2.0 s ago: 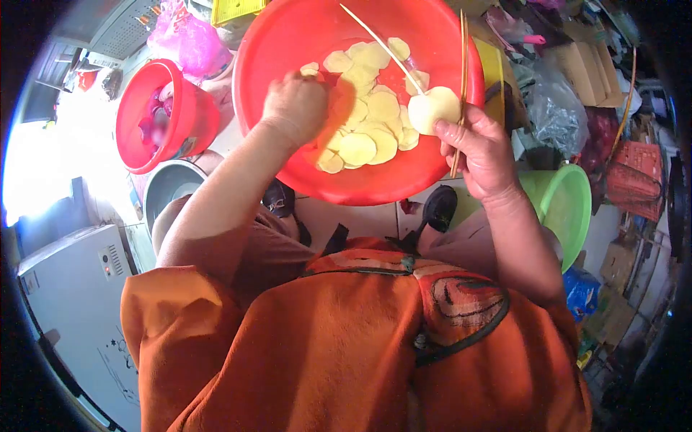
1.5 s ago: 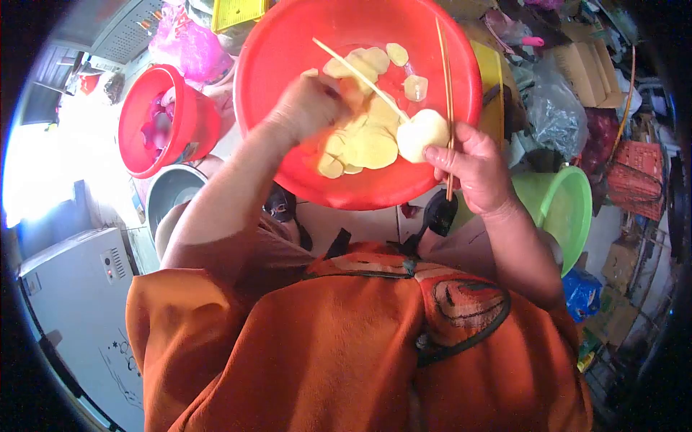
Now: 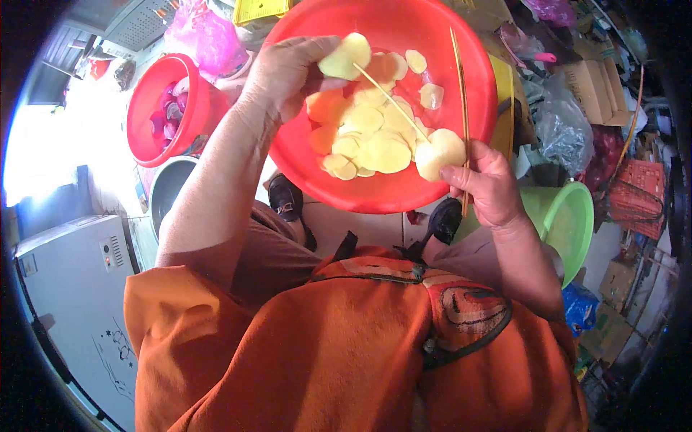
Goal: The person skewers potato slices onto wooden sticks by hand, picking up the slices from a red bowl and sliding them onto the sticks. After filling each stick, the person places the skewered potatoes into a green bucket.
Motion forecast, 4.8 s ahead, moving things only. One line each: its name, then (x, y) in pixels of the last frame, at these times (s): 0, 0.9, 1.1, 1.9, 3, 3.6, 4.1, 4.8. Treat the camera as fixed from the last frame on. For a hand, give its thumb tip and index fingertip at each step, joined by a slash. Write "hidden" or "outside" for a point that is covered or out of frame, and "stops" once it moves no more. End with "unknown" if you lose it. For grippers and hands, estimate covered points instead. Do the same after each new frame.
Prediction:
pale wooden skewer: (402, 112) (441, 77) (447, 77) (417, 91) (394, 99) (395, 103) stops
brown wooden skewer: (464, 117) (498, 109) (502, 109) (483, 117) (465, 115) (464, 118) (464, 120) (463, 124)
thin wooden skewer: (466, 117) (501, 109) (505, 110) (486, 117) (467, 115) (466, 118) (467, 120) (466, 124)
large potato slice: (440, 154) (471, 124) (476, 124) (456, 142) (440, 149) (438, 151) (439, 153) (438, 158)
oval potato slice: (345, 57) (451, 92) (456, 92) (433, 112) (414, 120) (412, 122) (413, 124) (413, 131)
round potato slice: hidden hidden hidden (349, 33) (335, 42) (344, 51) (348, 52) (340, 52)
left hand: (334, 40)/(343, 46) (399, 106)/(388, 96) (404, 114)/(393, 98) (349, 33)/(353, 29) (317, 32)/(327, 31) (328, 37)/(338, 42) (327, 32)/(337, 36) (320, 37)/(333, 39)
right hand: (444, 170)/(439, 156) (481, 138)/(474, 129) (485, 137)/(478, 129) (466, 154)/(460, 143) (449, 162)/(442, 147) (447, 164)/(441, 149) (449, 166)/(442, 152) (446, 171)/(440, 156)

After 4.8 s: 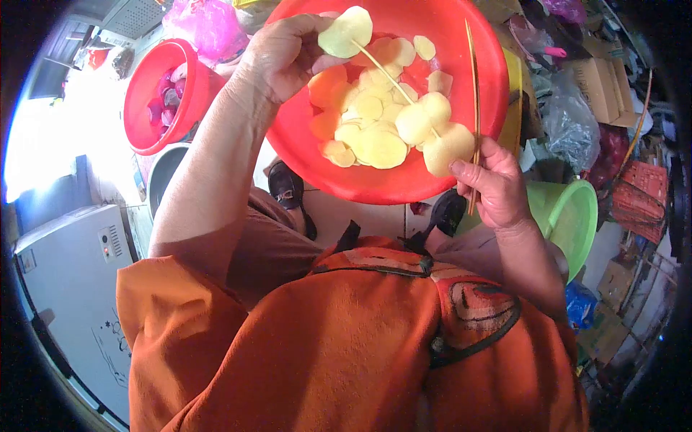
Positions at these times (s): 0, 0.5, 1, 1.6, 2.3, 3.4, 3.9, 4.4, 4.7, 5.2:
pale wooden skewer: (402, 93) (406, 85) (429, 68) (441, 69) (440, 70) (421, 83) (420, 80) (418, 84) stops
brown wooden skewer: (476, 114) (476, 113) (496, 109) (505, 112) (504, 109) (493, 113) (494, 112) (492, 112) (488, 110) (486, 116)
thin wooden skewer: (479, 114) (478, 113) (499, 109) (507, 112) (506, 110) (497, 114) (497, 112) (495, 113) (491, 110) (488, 116)
large potato slice: (449, 149) (447, 141) (467, 127) (476, 127) (475, 125) (465, 142) (466, 140) (464, 140) (458, 144) (457, 143)
oval potato slice: (423, 119) (424, 109) (445, 93) (454, 94) (453, 92) (439, 109) (440, 107) (438, 109) stops
round potato slice: (346, 33) (402, 78) (426, 62) (436, 62) (434, 61) (417, 77) stops
oblong potato slice: hidden hidden hidden hidden hidden (340, 12) (341, 9) (355, 23) (353, 27) (389, 51)
left hand: (324, 18)/(338, 20) (384, 54)/(394, 62) (381, 107)/(383, 96) (367, 132)/(371, 120) (399, 112)/(407, 99) (323, 14)/(328, 8) (335, 15)/(338, 6) (340, 15)/(343, 10) (331, 11)/(338, 11) (372, 35)/(381, 42)
right hand: (457, 163)/(450, 147) (457, 155)/(449, 138) (477, 140)/(472, 130) (485, 142)/(481, 132) (486, 140)/(478, 129) (476, 157)/(469, 142) (476, 155)/(471, 139) (473, 155)/(466, 141) (467, 158)/(459, 143) (464, 160)/(457, 143)

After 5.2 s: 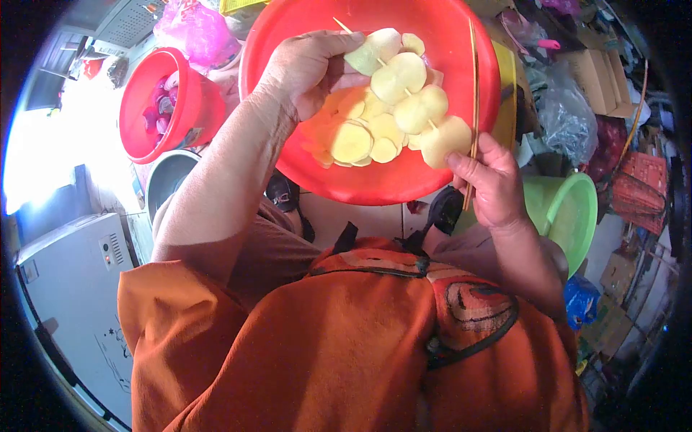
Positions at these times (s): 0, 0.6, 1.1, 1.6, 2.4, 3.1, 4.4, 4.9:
pale wooden skewer: (402, 85) (434, 72) (439, 71) (412, 86) (405, 93) (402, 95) (444, 54) (448, 56)
brown wooden skewer: (475, 112) (499, 109) (502, 110) (486, 110) (478, 113) (472, 114) (505, 93) (505, 92)
thin wooden skewer: (477, 112) (501, 109) (505, 110) (489, 110) (480, 113) (474, 114) (508, 93) (508, 92)
large potato slice: (446, 141) (471, 128) (479, 126) (462, 140) (451, 146) (445, 146) (476, 96) (482, 94)
oval potato slice: (421, 110) (447, 93) (451, 94) (430, 109) (423, 115) (419, 117) (457, 73) (457, 74)
round potato slice: (398, 78) (426, 61) (428, 63) (405, 79) (398, 86) (396, 88) (439, 48) (437, 49)
oblong potato slice: (373, 51) (403, 36) (407, 37) (377, 53) (371, 59) (370, 62) (422, 29) (423, 29)
small potato slice: (384, 150) (384, 150) (361, 89) (330, 20) (339, 34) (345, 45) (405, 12) (408, 14)
left hand: (355, 35)/(365, 42) (369, 89)/(366, 87) (388, 142)/(392, 135) (325, 19)/(335, 14) (324, 19)/(338, 20) (336, 32)/(350, 39) (387, 54)/(374, 37) (385, 69)/(376, 69)
right hand: (454, 158)/(446, 141) (480, 141)/(475, 131) (484, 143)/(477, 132) (468, 155)/(461, 145) (460, 158)/(454, 148) (454, 158)/(449, 150) (488, 118)/(484, 110) (488, 115)/(483, 108)

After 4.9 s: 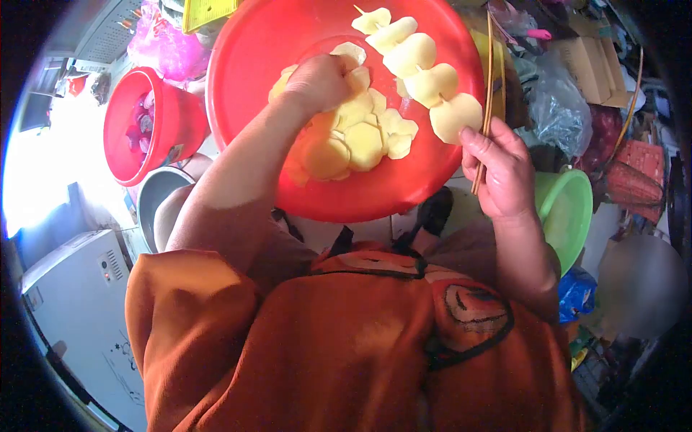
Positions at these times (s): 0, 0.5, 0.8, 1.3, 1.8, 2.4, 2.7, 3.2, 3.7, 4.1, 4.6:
pale wooden skewer: (418, 67) (386, 82) (398, 81) (374, 107) stops
brown wooden skewer: (488, 102) (435, 75) (451, 78) (452, 83) (414, 113) (408, 117) (375, 145) (350, 126) (354, 123) (353, 123) (357, 115)
thin wooden skewer: (491, 102) (438, 74) (455, 77) (459, 83) (430, 122) (424, 124) (385, 142) (384, 118) (391, 115) (387, 114) (398, 114)
large potato slice: (455, 118) (408, 118) (423, 126) (376, 153) (376, 153) (376, 153) (376, 153) (376, 153) (376, 153) (376, 153) hidden
oval potato slice: (431, 85) (394, 93) (412, 99) (377, 121) stops
round potato slice: (410, 55) (380, 72) (398, 79) (375, 96) stops
oblong potato slice: (391, 35) (370, 59) (385, 63) (375, 76) stops
small potato slice: (371, 21) (358, 50) (376, 54) (369, 58) stops
angular potato slice: hidden hidden hidden hidden hidden hidden (341, 102) (305, 78) (303, 70) (317, 79) (347, 96)
left hand: (358, 77)/(350, 76) (310, 106)/(302, 100) (306, 102)/(300, 95) (310, 84)/(297, 83) (321, 109)/(320, 96) (354, 141)/(354, 128) (336, 116)/(331, 110) (298, 77)/(304, 71) (291, 67)/(297, 61) (297, 65)/(305, 62) (331, 78)/(335, 81)
right hand: (467, 130)/(463, 121) (417, 120)/(421, 117) (434, 128)/(442, 128) (444, 137)/(450, 125) (414, 176)/(406, 162) (412, 183)/(399, 172) (408, 186)/(398, 180) (398, 172)/(386, 166) (402, 171)/(390, 166) (396, 176)/(389, 165) (398, 166)/(389, 159)

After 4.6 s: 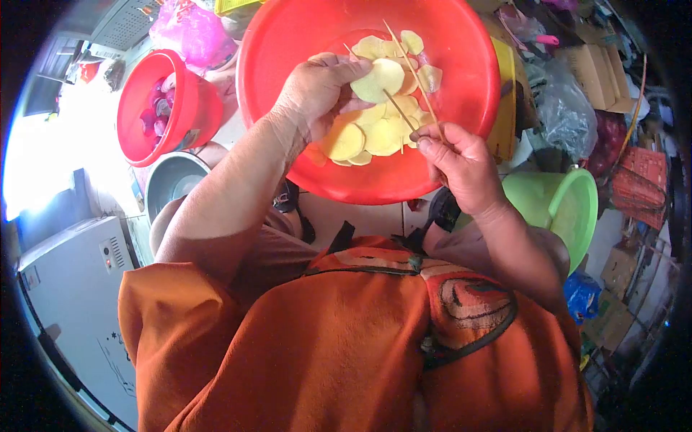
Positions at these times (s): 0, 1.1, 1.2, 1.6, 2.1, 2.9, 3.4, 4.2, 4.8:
brown wooden skewer: (388, 96) (396, 86) (393, 88) (374, 95) (372, 91) (379, 98) (386, 79) (388, 84) (370, 97)
thin wooden skewer: (426, 97) (438, 92) (438, 94) (427, 94) (429, 89) (428, 93) (437, 90) (441, 92) (425, 98)
angular potato slice: (377, 80) (425, 129) (426, 133) (420, 146) (421, 144) (421, 147) (424, 133) (426, 134) (416, 146)
pale potato slice: hidden hidden hidden (310, 29) (302, 31) (328, 40) (402, 99) (404, 101) (388, 115)
left hand: (364, 61)/(366, 66) (364, 99)/(359, 84) (359, 78)/(355, 71) (298, 25)/(303, 22) (292, 24)/(298, 21) (307, 25)/(321, 28) (388, 78)/(393, 86) (332, 127)/(331, 115) (288, 33)/(293, 30)
right hand: (426, 144)/(416, 138) (432, 140)/(425, 131) (432, 142)/(426, 133) (428, 154)/(421, 146) (431, 152)/(423, 143) (427, 156)/(422, 141) (432, 142)/(425, 134) (435, 144)/(430, 139) (425, 151)/(419, 147)

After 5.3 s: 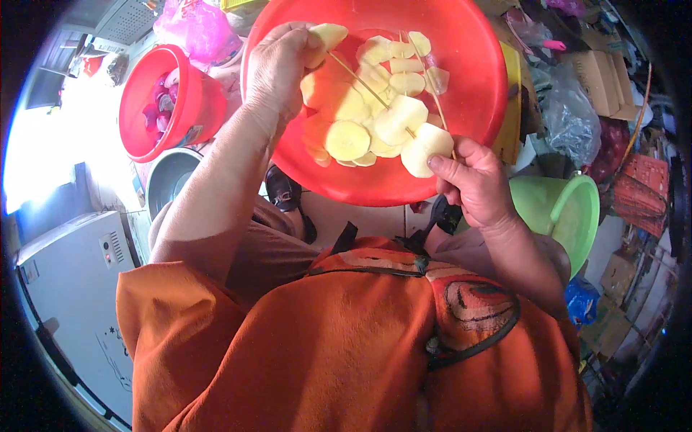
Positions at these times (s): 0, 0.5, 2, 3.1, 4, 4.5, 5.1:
brown wooden skewer: (383, 102) (382, 105) (397, 93) (394, 103) (415, 83) (413, 86) (395, 96)
thin wooden skewer: (437, 103) (432, 104) (444, 98) (444, 102) (466, 94) (465, 95) (449, 100)
angular potato slice: (427, 150) (422, 153) (428, 140) (429, 147) (447, 133) (447, 135) (436, 147)
pale potato slice: (400, 120) (397, 121) (408, 106) (407, 115) (426, 99) (425, 102) (411, 114)
round potato slice: (325, 41) (331, 48) (386, 78) (383, 86) (402, 70) (401, 73) (386, 85)
left hand: (309, 34)/(315, 28) (310, 33)/(320, 35) (357, 65)/(354, 69) (320, 60)/(322, 60) (333, 86)/(344, 59) (376, 132)/(382, 117) (320, 37)/(327, 30)
right hand: (436, 154)/(429, 147) (429, 160)/(423, 148) (435, 149)/(429, 144) (440, 152)/(433, 147) (458, 141)/(452, 140) (458, 143)/(450, 140) (448, 156)/(436, 146)

